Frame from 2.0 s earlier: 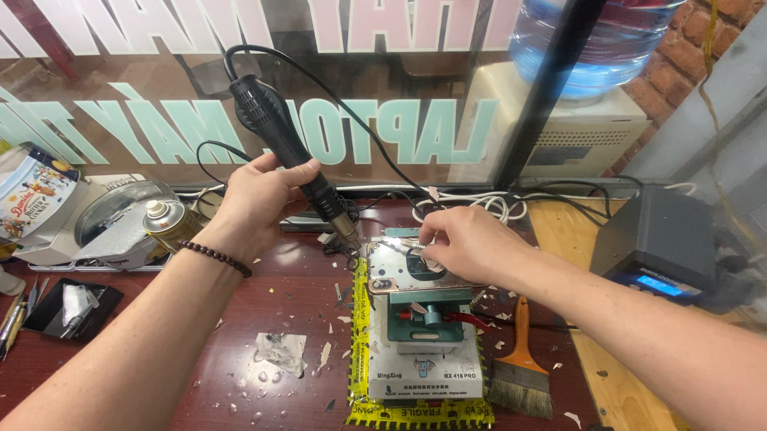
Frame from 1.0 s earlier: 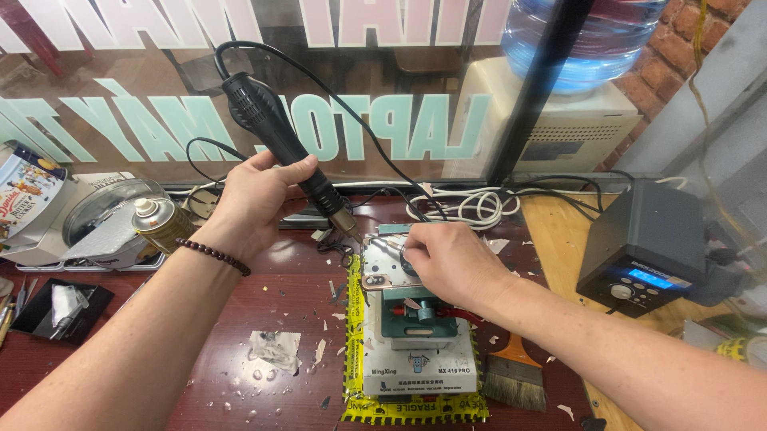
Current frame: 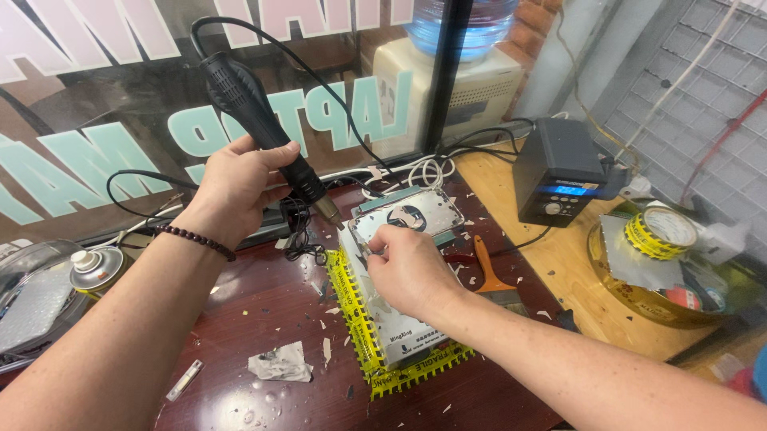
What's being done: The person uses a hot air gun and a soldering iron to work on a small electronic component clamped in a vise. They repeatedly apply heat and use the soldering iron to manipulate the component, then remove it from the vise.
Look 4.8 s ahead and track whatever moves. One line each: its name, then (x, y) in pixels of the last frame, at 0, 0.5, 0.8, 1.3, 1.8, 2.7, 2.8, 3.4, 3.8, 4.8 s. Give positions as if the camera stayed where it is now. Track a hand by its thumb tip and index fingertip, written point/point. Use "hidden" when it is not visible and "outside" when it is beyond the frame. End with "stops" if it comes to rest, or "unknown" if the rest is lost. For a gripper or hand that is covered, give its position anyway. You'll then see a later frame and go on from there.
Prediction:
thin metal craft knife: (364, 249) (368, 254) (364, 245) (364, 246) (362, 244) (369, 239) (370, 240) (377, 223) (375, 242) (376, 240)
right hand: (375, 257)/(376, 254) (379, 266)/(378, 263) (373, 256)/(372, 254) (370, 254)/(368, 250) (365, 250)/(367, 250) (379, 249)/(379, 246) (379, 247)/(376, 242) (389, 232)/(391, 226) (379, 250)/(387, 248) (383, 249)/(393, 253)

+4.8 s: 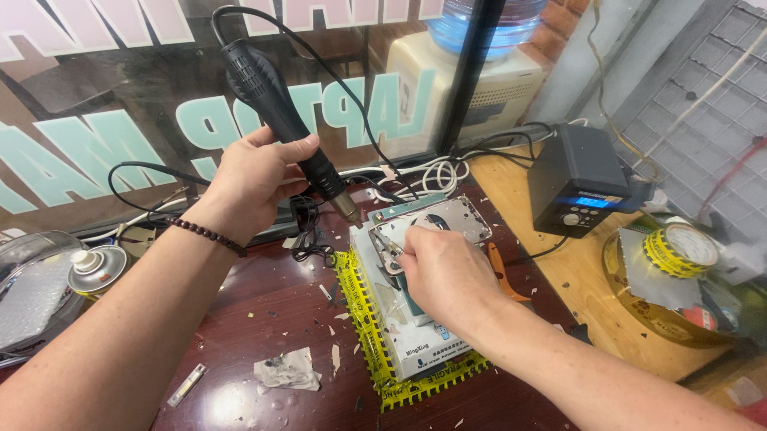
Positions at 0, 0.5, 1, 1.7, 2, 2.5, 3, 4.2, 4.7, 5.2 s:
black hot air gun: (289, 127) (302, 128) (284, 132) (282, 153) (289, 161) (300, 165) (300, 164) (297, 176) (297, 183) (260, 185)
thin metal craft knife: (394, 248) (386, 239) (397, 245) (417, 253) (430, 251) (415, 252) (412, 252) (427, 248) (418, 251) (399, 239)
left hand: (313, 140)/(309, 139) (328, 144)/(324, 144) (311, 145)/(307, 146) (306, 166)/(303, 165) (315, 171)/(311, 170) (328, 175)/(322, 174) (331, 175)/(323, 176) (329, 189)/(324, 184) (328, 195)/(320, 192) (295, 193)/(287, 192)
right hand: (401, 257)/(411, 262) (396, 249)/(403, 251) (405, 254)/(414, 256) (434, 260)/(431, 252) (450, 254)/(444, 247) (435, 252)/(434, 247) (431, 250)/(428, 247) (450, 244)/(443, 237) (438, 246)/(435, 245) (418, 232)/(411, 226)

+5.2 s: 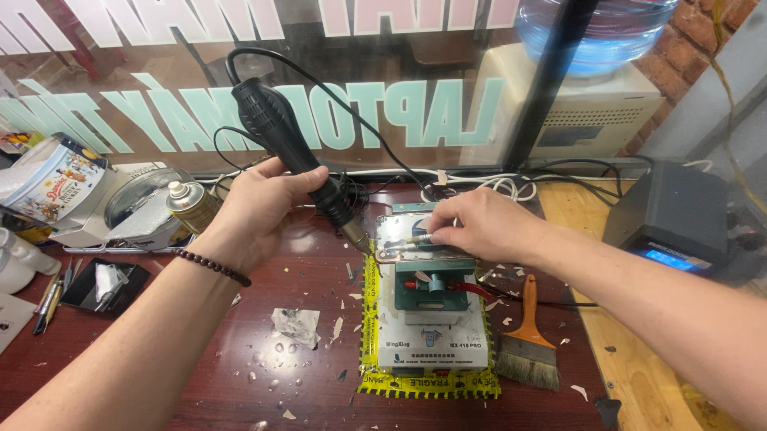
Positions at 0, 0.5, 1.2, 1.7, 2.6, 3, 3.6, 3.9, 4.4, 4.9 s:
black hot air gun: (296, 159) (307, 158) (312, 161) (306, 164) (326, 147) (340, 146) (343, 141) (341, 148) (328, 144) (332, 159)
thin metal craft knife: (418, 239) (407, 232) (401, 227) (406, 224) (427, 242) (442, 252) (445, 252) (432, 255) (434, 261) (565, 231)
left hand: (322, 172)/(319, 170) (329, 171)/(329, 168) (337, 175)/(335, 171) (331, 178)/(330, 170) (351, 161)/(346, 157) (360, 163)/(356, 159) (366, 158)/(366, 154) (362, 162)/(362, 159) (350, 158)/(350, 155) (347, 171)/(349, 158)
right hand: (437, 237)/(434, 231) (427, 227)/(427, 220) (417, 224)/(413, 218) (426, 223)/(426, 219) (450, 241)/(453, 234) (465, 258)/(469, 253) (469, 262)/(464, 256) (457, 266)/(456, 260) (465, 268)/(461, 262) (545, 238)/(537, 251)

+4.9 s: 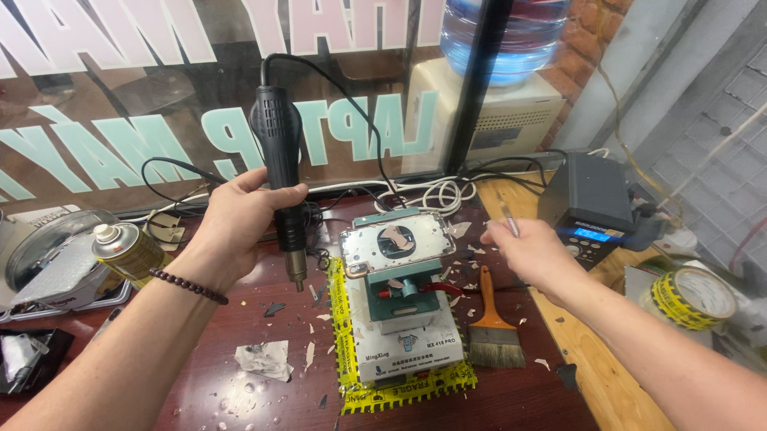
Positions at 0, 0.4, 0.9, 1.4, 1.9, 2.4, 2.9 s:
black hot air gun: (284, 180) (292, 199) (292, 202) (293, 204) (307, 210) (307, 217) (315, 224)
thin metal craft knife: (511, 221) (538, 289) (526, 258) (530, 269) (504, 305) (518, 315) (518, 315)
left hand: (302, 191)/(301, 177) (308, 211)/(306, 191) (310, 212)/(305, 196) (314, 214)/(309, 196) (326, 225)/(321, 202) (322, 232)/(321, 210) (324, 235)/(339, 205)
right hand: (493, 230)/(486, 244) (543, 255)/(538, 255) (545, 248)/(527, 243) (521, 272)/(514, 269) (500, 316)/(504, 316) (481, 255)/(479, 252) (450, 240)/(450, 248)

